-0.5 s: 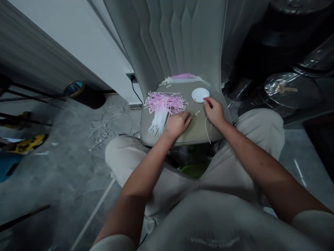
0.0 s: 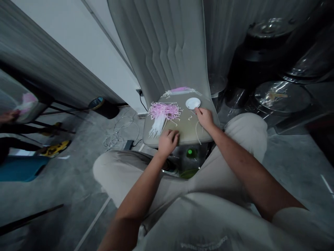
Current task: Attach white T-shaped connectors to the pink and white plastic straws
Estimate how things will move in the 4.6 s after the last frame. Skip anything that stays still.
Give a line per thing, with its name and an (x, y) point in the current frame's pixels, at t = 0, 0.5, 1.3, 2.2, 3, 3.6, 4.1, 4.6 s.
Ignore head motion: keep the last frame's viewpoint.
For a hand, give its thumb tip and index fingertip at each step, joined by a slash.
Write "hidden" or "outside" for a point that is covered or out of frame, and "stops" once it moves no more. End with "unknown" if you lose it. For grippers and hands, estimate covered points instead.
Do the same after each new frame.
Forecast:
left hand: (178, 135)/(177, 132) (190, 129)/(188, 122) stops
right hand: (196, 109)/(195, 115) (195, 116)/(192, 116) stops

